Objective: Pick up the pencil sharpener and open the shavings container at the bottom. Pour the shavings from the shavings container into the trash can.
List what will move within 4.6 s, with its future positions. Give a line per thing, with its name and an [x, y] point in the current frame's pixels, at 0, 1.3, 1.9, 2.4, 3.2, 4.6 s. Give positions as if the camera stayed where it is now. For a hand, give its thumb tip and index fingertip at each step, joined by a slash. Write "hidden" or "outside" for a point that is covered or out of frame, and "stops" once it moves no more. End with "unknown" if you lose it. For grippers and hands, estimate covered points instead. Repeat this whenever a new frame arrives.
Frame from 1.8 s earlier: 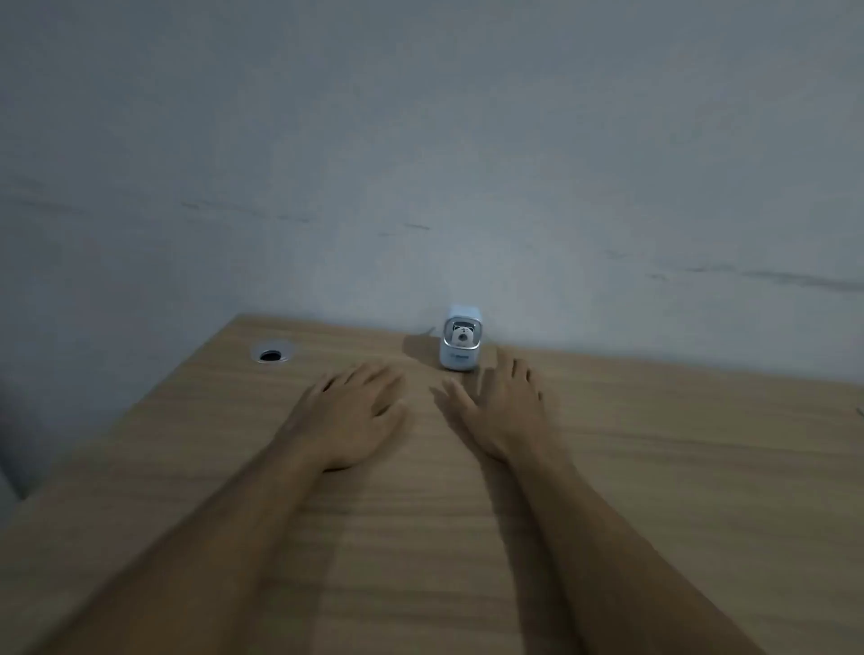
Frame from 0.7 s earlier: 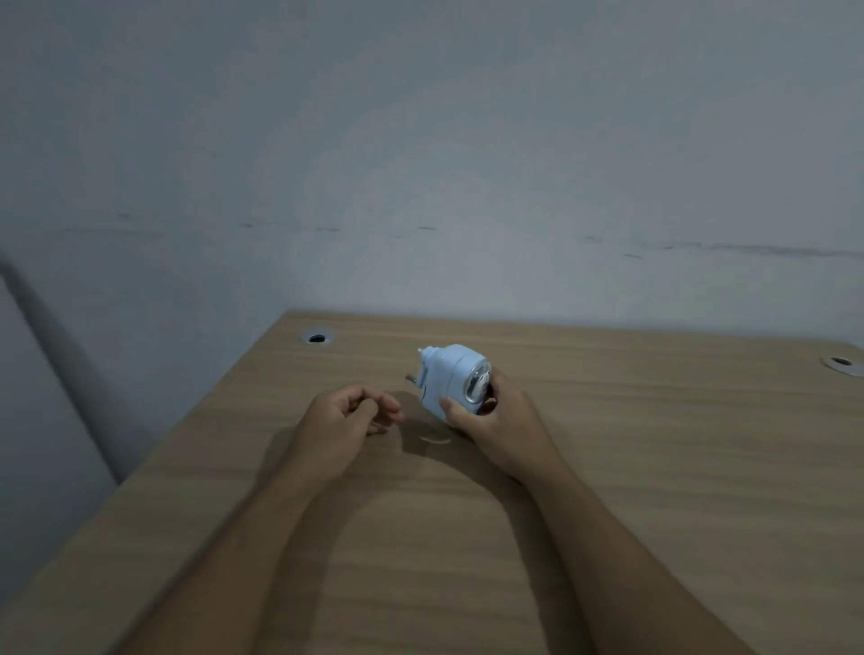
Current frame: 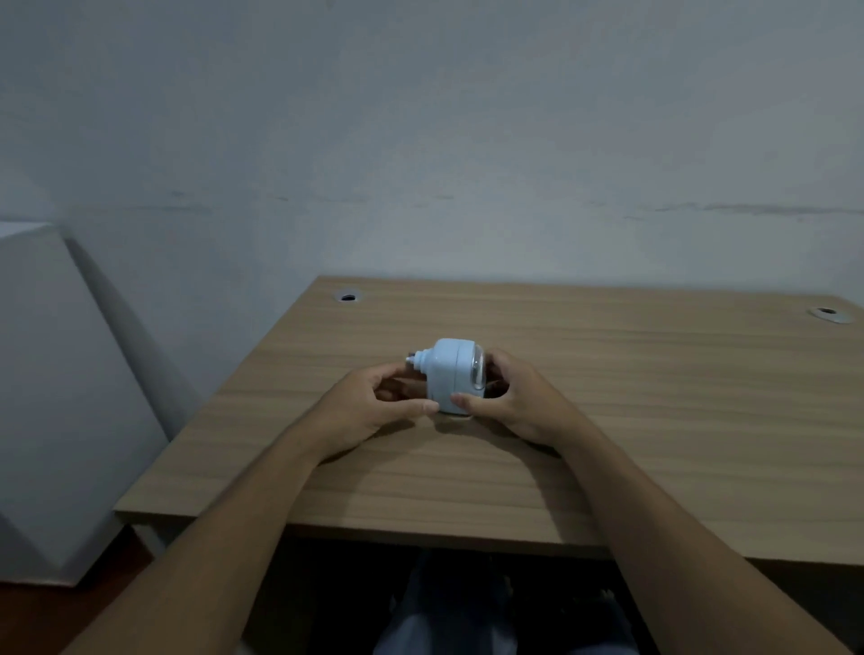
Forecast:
translucent blue shavings container: hidden [372, 425] [305, 465] [112, 493] [8, 653] outside
left hand: [433, 407]/[438, 373] [350, 443]/[352, 410] [275, 489]/[287, 449] [77, 518]/[101, 465] outside outside
right hand: [455, 398]/[463, 365] [454, 419]/[463, 377] [396, 497]/[425, 454] [113, 503]/[163, 454] outside/[58, 607] outside

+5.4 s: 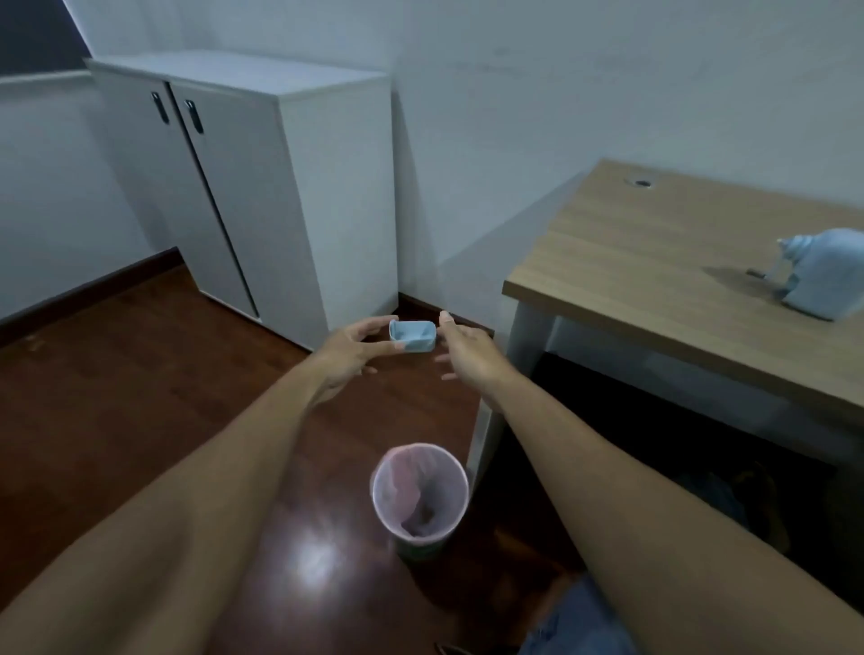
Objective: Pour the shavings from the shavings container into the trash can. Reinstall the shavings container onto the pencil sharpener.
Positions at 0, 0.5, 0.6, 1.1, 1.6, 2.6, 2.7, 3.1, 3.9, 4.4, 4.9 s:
light blue pencil sharpener: [828, 273] [828, 273] [828, 273] [828, 273] [820, 254] [825, 242] [816, 245] [804, 245] [812, 233] [824, 186] [816, 171]
translucent blue shavings container: [413, 335] [464, 228] [496, 221] [703, 250] [770, 257] [771, 244] [771, 246] hidden hidden hidden hidden
left hand: [406, 344]/[401, 318] [452, 234]/[448, 216] [484, 227]/[480, 209] [679, 261]/[681, 241] [746, 258]/[749, 243] [751, 249]/[760, 228] [755, 251]/[766, 228] [787, 260]/[766, 209] [774, 230]/[784, 220] [799, 182]/[805, 174] [784, 177]/[809, 159]
right hand: [443, 311]/[428, 334] [520, 187]/[508, 219] [576, 179]/[563, 197] [834, 220]/outside [831, 253]/[827, 238] [846, 236]/[842, 224] [837, 242]/[835, 228] [821, 244]/[834, 232] [809, 248]/[826, 218] [807, 194]/[825, 183] [794, 180]/[819, 172]

